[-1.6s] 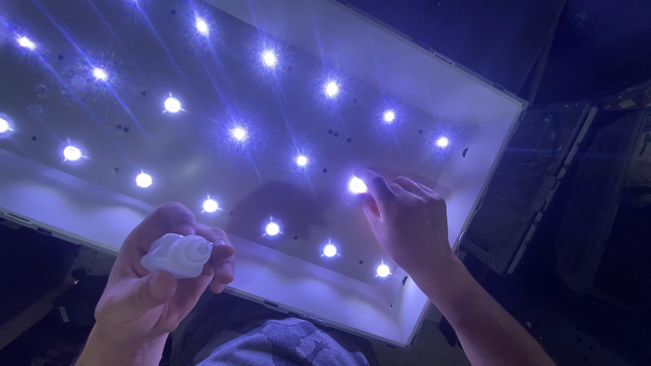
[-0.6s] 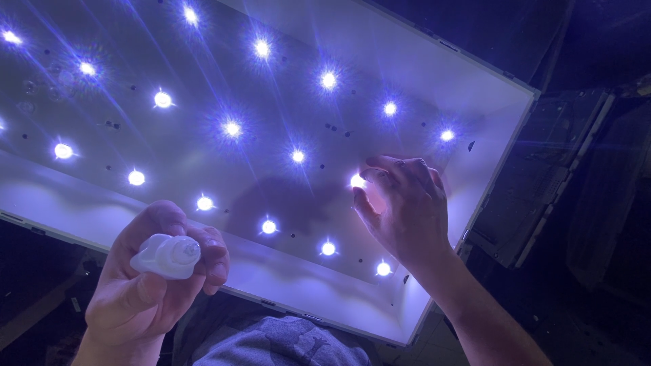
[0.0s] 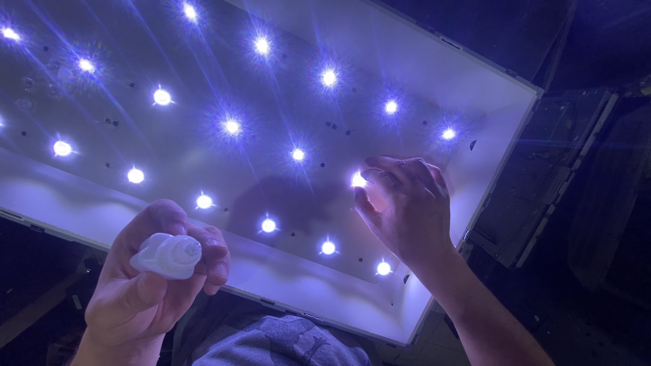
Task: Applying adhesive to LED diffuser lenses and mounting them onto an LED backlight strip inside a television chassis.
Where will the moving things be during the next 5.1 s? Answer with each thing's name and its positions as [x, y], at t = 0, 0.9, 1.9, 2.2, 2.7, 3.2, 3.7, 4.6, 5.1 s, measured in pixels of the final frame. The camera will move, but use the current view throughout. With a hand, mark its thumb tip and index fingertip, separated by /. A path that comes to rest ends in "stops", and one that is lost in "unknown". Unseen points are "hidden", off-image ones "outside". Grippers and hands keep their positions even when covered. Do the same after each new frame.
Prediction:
white glue bottle with red label: [167, 256] [166, 253] [165, 242] [148, 242] [140, 249] [140, 252] stops
left hand: [155, 280]/[184, 236] [155, 277]/[181, 233] [153, 262]/[181, 225] [136, 261]/[166, 223] [124, 267]/[158, 230] [124, 270]/[158, 233] stops

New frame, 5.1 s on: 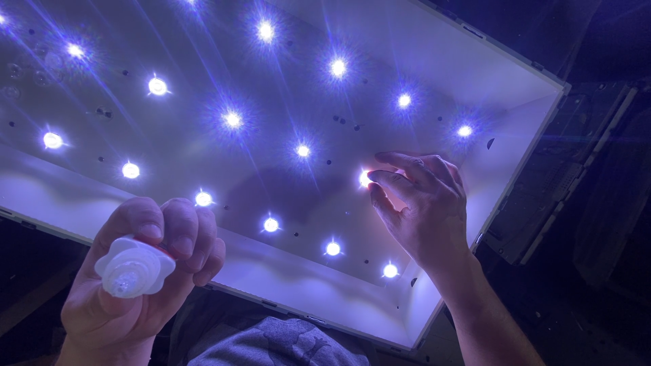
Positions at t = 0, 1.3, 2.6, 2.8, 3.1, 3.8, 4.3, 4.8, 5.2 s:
white glue bottle with red label: [133, 269] [123, 281] [119, 311] [118, 311] [115, 312] [115, 311] [113, 312] [113, 309] [102, 316]
left hand: [113, 294]/[154, 245] [124, 294]/[142, 238] [78, 330]/[132, 269] [85, 332]/[134, 271] [75, 338]/[132, 271] [78, 332]/[133, 271] [72, 337]/[129, 274] [66, 336]/[132, 271] [64, 323]/[117, 279]
right hand: [371, 181]/[370, 177] [372, 180]/[370, 178] [367, 183]/[370, 177] [367, 182]/[368, 177] [367, 183]/[368, 175] [367, 182]/[368, 176] [368, 182]/[369, 177] [367, 183]/[367, 175] [406, 172]/[406, 168]

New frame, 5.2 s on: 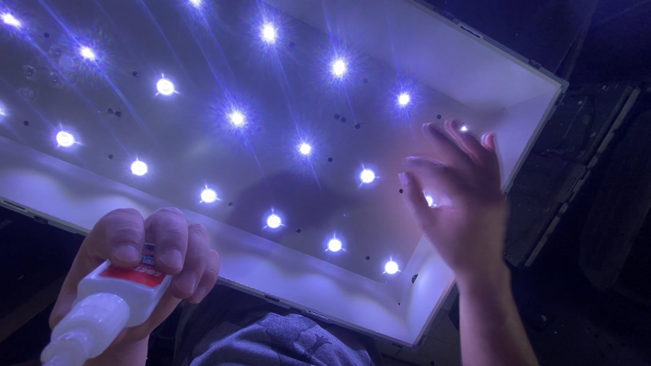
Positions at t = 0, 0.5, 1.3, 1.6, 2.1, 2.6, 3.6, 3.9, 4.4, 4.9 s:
white glue bottle with red label: [114, 301] outside outside outside [12, 305] [236, 342] [238, 294] [162, 288] outside hidden
small clear diffuser lens: hidden hidden [122, 72] [29, 94] [118, 285] [293, 312] [305, 281] [322, 275] [316, 316] [292, 363]
left hand: [79, 306]/[127, 266] outside outside outside outside/[53, 278] outside/[259, 314] [228, 323]/[256, 278] [153, 330]/[188, 244] outside/[13, 280] unknown
right hand: [407, 170]/[407, 165] [406, 199]/[414, 210] [134, 81]/[123, 66] [31, 107]/[30, 89] [120, 284]/[113, 282] [290, 314]/[294, 314] [300, 289]/[310, 278] [316, 279]/[334, 272] [310, 325]/[336, 321] outside/[313, 364]

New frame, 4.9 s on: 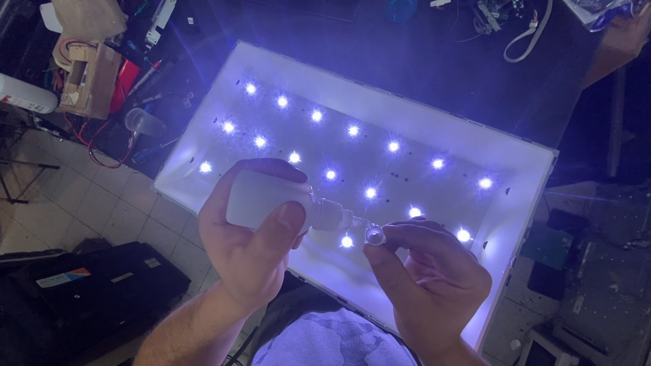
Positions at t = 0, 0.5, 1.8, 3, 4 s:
white glue bottle with red label: [280, 204] [278, 206] [272, 210] [268, 220] [269, 223]
left hand: [297, 202]/[295, 183] [294, 204]/[292, 184] [285, 210]/[280, 182] [283, 224]/[279, 192] [284, 227]/[281, 196]

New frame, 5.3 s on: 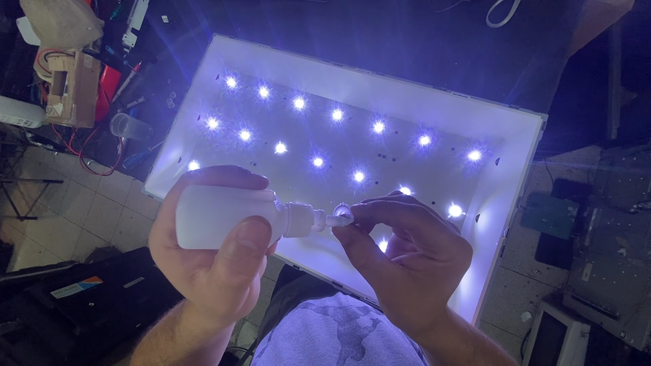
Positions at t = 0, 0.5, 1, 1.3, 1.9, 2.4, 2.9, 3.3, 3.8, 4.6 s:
white glue bottle with red label: [238, 218] [237, 189] [236, 213] [233, 201] [221, 194] [209, 190] [210, 189] [211, 187] [212, 187] [221, 180]
small clear diffuser lens: [344, 213] [352, 213] [386, 220] [387, 214] [371, 182] stops
left hand: [259, 222]/[254, 188] [216, 197]/[244, 160] [231, 217]/[245, 199] [227, 208]/[242, 192] [213, 199]/[230, 185] [202, 198]/[218, 183] [204, 196]/[220, 181] [204, 193]/[221, 180] [205, 193]/[221, 179] [213, 185]/[229, 175]
right hand: [338, 226]/[356, 209] [347, 223]/[361, 209] [384, 229]/[392, 219] [386, 220]/[390, 215] [385, 184]/[379, 186] [384, 188]/[376, 180] [380, 189]/[373, 187] [377, 189]/[368, 176] [376, 190]/[369, 179] [369, 186]/[370, 175]

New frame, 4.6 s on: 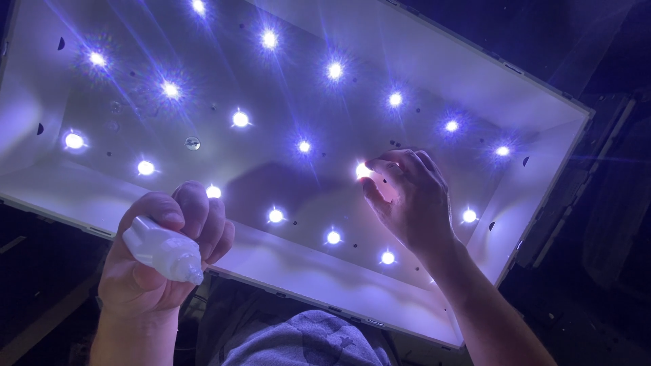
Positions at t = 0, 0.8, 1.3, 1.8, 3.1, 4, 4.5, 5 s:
white glue bottle with red label: [163, 250] [175, 242] [175, 241] [179, 235] [187, 227] stops
left hand: [149, 273]/[176, 229] [163, 263]/[189, 218] [161, 261]/[188, 218] [164, 251]/[192, 211] [170, 242]/[198, 202] stops

